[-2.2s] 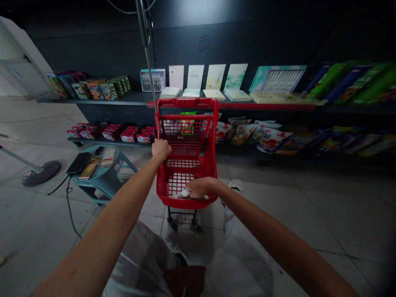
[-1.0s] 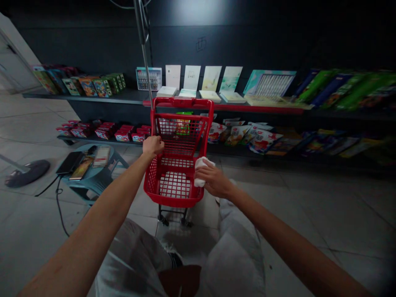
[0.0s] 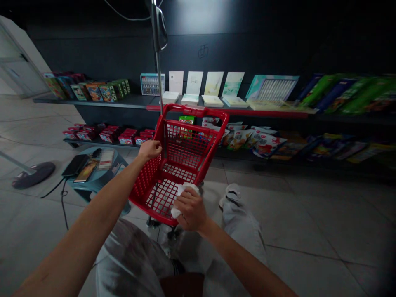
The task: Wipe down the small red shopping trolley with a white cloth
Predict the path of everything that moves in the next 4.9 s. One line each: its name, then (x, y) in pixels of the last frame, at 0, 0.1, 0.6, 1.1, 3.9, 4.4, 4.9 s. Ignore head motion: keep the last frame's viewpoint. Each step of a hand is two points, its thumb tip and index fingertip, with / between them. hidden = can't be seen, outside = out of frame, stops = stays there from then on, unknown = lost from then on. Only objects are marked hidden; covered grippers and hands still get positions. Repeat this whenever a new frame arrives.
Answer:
small red shopping trolley: (176, 165) (175, 165) (181, 163) (188, 161) (191, 154) stops
white cloth: (184, 196) (181, 199) (204, 161) (208, 164) hidden hidden (216, 141)
left hand: (160, 147)/(161, 148) (159, 148)/(160, 148) (164, 147)/(164, 148) (173, 152)/(174, 152) (159, 168)/(156, 173) stops
right hand: (175, 212)/(177, 212) (174, 215)/(175, 212) (199, 168)/(199, 171) (202, 167)/(201, 170) unknown

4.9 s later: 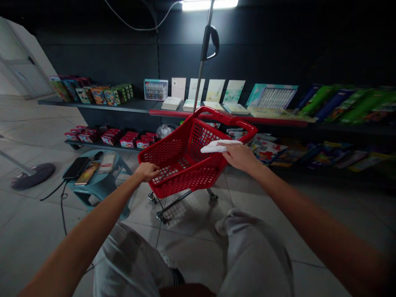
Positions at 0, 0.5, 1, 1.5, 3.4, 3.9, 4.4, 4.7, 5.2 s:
small red shopping trolley: (192, 158) (195, 156) (195, 154) (196, 152) (200, 153) (199, 153) (200, 156) (202, 158) (198, 159)
white cloth: (218, 146) (228, 153) (229, 153) (227, 153) (184, 192) (215, 175) (250, 155) (243, 151) (225, 154)
left hand: (159, 171)/(157, 175) (165, 170)/(161, 176) (164, 169)/(160, 175) (180, 174)/(176, 177) (182, 173)/(176, 178) (182, 173)/(177, 178) (178, 176)/(173, 181) (177, 177)/(171, 183) (163, 170)/(160, 174)
right hand: (224, 151)/(218, 144) (218, 165)/(223, 154) (222, 161)/(228, 155) (223, 163)/(228, 155) (180, 192)/(181, 190) unknown

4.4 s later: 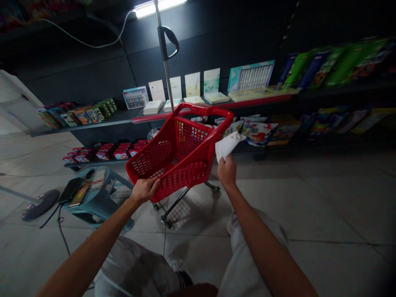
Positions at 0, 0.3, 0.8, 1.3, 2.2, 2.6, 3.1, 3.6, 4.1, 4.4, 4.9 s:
small red shopping trolley: (179, 157) (182, 158) (180, 159) (180, 157) (179, 159) (177, 162) (173, 164) (169, 169) stops
white cloth: (228, 145) (216, 144) (199, 150) (214, 133) (204, 139) (209, 135) (195, 135) (195, 120) (194, 105) (209, 114) (211, 116)
left hand: (160, 181)/(158, 187) (158, 182)/(155, 189) (145, 178)/(145, 182) (142, 171)/(145, 171) (189, 165)/(183, 165) (185, 168)/(180, 169) (182, 172)/(176, 173) (173, 178)/(165, 183) (169, 179)/(160, 183) (167, 179)/(161, 181) (165, 177)/(154, 183)
right hand: (221, 158)/(221, 150) (209, 161)/(210, 143) (196, 166)/(185, 157) (210, 143)/(203, 140) (206, 140)/(204, 140) (210, 138)/(206, 130) (201, 144)/(199, 132) unknown

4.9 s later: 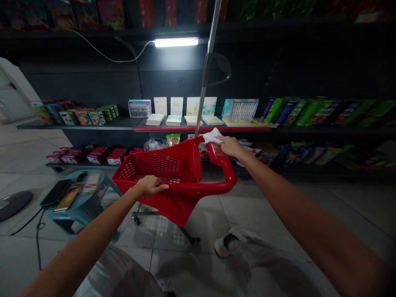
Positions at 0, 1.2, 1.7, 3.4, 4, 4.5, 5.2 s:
small red shopping trolley: (170, 180) (174, 173) (172, 170) (179, 167) (178, 168) (176, 168) (176, 173)
white cloth: (213, 136) (237, 155) (234, 156) hidden hidden (221, 169) (234, 158)
left hand: (168, 186)/(155, 191) (173, 178)/(160, 185) (173, 174)/(162, 182) (189, 167)/(176, 177) (187, 168)/(174, 178) (184, 169)/(172, 178) (175, 171)/(166, 183)
right hand: (223, 144)/(216, 137) (236, 176)/(238, 160) (228, 176)/(233, 161) unknown

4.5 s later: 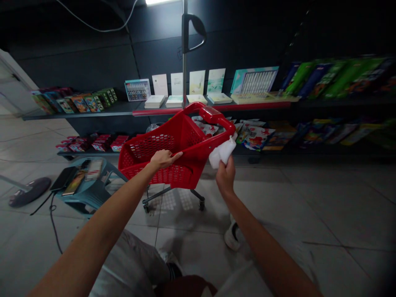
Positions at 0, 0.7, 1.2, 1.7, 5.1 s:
small red shopping trolley: (173, 153) (173, 158) (175, 160) (177, 160) (182, 153)
white cloth: (222, 153) (235, 138) (237, 141) (232, 147) (195, 160)
left hand: (181, 153)/(169, 164) (171, 156)/(163, 168) (173, 162)/(162, 171) (169, 161)/(165, 167) (185, 162)/(173, 171)
right hand: (219, 161)/(223, 150) (237, 155)/(232, 140) (246, 154)/(234, 143) (245, 155)/(229, 153) (200, 158)/(198, 159)

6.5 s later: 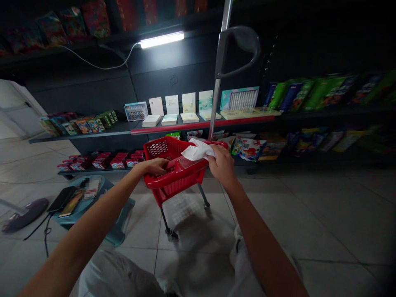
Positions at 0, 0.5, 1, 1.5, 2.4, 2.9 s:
small red shopping trolley: (179, 169) (175, 171) (173, 170) (171, 168) (167, 168) (164, 169)
white cloth: (198, 150) (183, 158) (178, 166) (180, 170) (167, 163) (173, 120)
left hand: (167, 173)/(170, 170) (176, 168)/(169, 165) (161, 165)/(160, 160) (143, 158)/(148, 155) (146, 154)/(142, 154) (146, 151)/(143, 151)
right hand: (209, 155)/(204, 149) (193, 162)/(189, 156) (191, 170)/(184, 163) (194, 173)/(186, 167) (175, 165)/(171, 161) (173, 128)/(171, 124)

